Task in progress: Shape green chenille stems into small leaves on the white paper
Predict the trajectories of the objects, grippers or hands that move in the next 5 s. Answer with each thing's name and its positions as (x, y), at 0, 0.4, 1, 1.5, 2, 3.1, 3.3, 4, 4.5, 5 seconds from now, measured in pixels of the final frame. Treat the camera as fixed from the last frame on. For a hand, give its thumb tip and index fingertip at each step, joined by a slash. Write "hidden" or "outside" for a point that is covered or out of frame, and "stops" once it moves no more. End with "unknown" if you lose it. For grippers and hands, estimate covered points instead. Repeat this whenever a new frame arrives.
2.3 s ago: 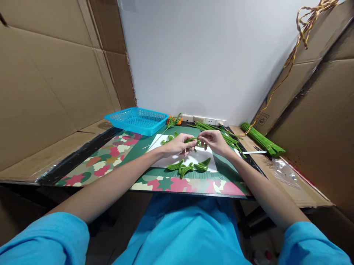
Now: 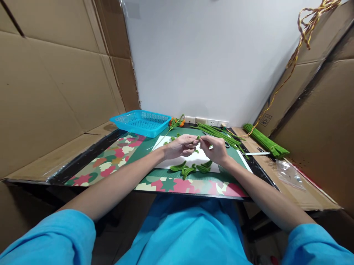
left hand: (198, 139)/(192, 145) (201, 138)/(197, 144) (198, 136)/(192, 143) (198, 147)/(191, 150) (199, 147)/(192, 152) (199, 142)/(194, 149) (200, 140)/(195, 147) (200, 143)/(200, 145) (201, 141)/(198, 146) (201, 144)/(198, 149)
right hand: (201, 141)/(198, 143) (200, 140)/(201, 146) (201, 142)/(198, 136) (205, 148)/(197, 146) (203, 144)/(200, 150) (201, 143)/(199, 145) (198, 140)/(200, 146) (198, 139)/(201, 146) (204, 143)/(201, 144) (198, 141)/(203, 149)

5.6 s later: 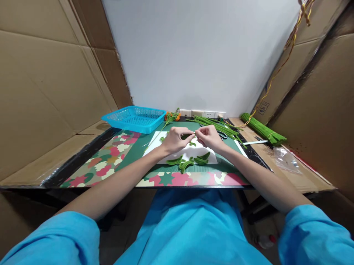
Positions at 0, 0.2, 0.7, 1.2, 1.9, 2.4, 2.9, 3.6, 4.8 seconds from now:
left hand: (195, 137)/(195, 137) (196, 134)/(195, 137) (190, 132)/(187, 137) (190, 130)/(190, 136) (193, 129)/(193, 136) (197, 134)/(194, 140) stops
right hand: (194, 131)/(200, 141) (196, 132)/(199, 137) (193, 133)/(194, 138) (196, 130)/(197, 135) (200, 123)/(204, 131) (197, 127)/(202, 132) (192, 133)/(196, 138) (194, 131)/(189, 131) (198, 125)/(195, 126)

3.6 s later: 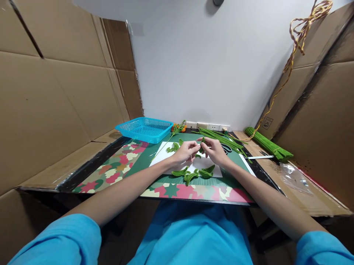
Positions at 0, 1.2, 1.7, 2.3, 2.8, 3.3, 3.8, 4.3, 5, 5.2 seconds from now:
right hand: (200, 143)/(196, 143) (204, 138)/(201, 138) (201, 142)/(200, 144) (201, 143)/(199, 145) (201, 142)/(203, 151) (203, 143)/(207, 152) (201, 150)/(207, 159) (200, 149)/(203, 157) (200, 144)/(200, 146) (199, 144)/(198, 144)

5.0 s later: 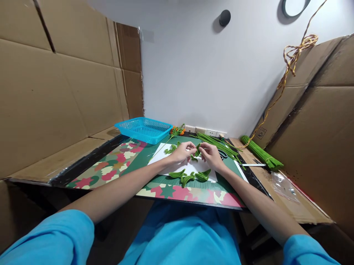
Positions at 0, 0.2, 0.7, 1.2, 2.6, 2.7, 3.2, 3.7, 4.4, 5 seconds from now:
green chenille stem leaf: (198, 149) (198, 149) (197, 148) (198, 150) (200, 147) (200, 146) (204, 146) (201, 149) (200, 150) (207, 147)
right hand: (198, 148)/(198, 150) (198, 148)/(197, 148) (197, 150)/(197, 150) (199, 152)/(199, 153) (201, 144)/(201, 146) (202, 143)/(200, 147) (202, 143)/(206, 155) (201, 145)/(206, 155) (202, 145)/(209, 155) (201, 145)/(208, 157)

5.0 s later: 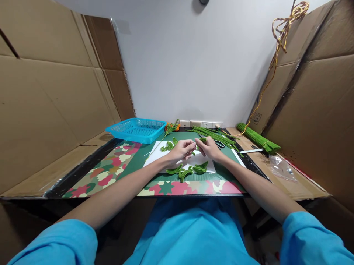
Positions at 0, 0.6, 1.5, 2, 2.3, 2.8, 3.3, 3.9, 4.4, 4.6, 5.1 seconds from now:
green chenille stem leaf: (201, 141) (200, 142) (198, 144) (200, 141) (200, 142) (199, 143) (196, 145) stops
left hand: (198, 143)/(194, 149) (195, 149)/(193, 153) (190, 152)/(192, 156) (196, 145)/(194, 150) (196, 146)/(193, 150) (195, 146)/(192, 150) (195, 144)/(192, 151) (195, 142)/(188, 149) (194, 146)/(189, 154) stops
right hand: (195, 139)/(203, 150) (192, 142)/(202, 152) (190, 145)/(200, 152) (193, 140)/(201, 152) stops

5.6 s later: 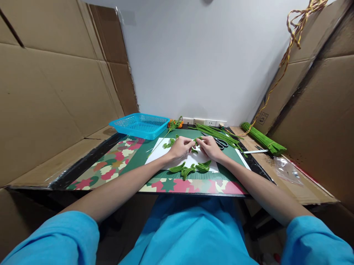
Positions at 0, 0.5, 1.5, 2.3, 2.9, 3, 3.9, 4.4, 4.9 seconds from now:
left hand: (197, 141)/(195, 149) (198, 142)/(194, 153) (195, 138)/(193, 140) stops
right hand: (196, 139)/(198, 148) (196, 140)/(198, 146) (195, 141)/(196, 145) (194, 142)/(197, 144) (195, 143)/(198, 140) (195, 143)/(198, 140) (196, 140)/(197, 142) (195, 141)/(195, 141) (196, 140)/(198, 140)

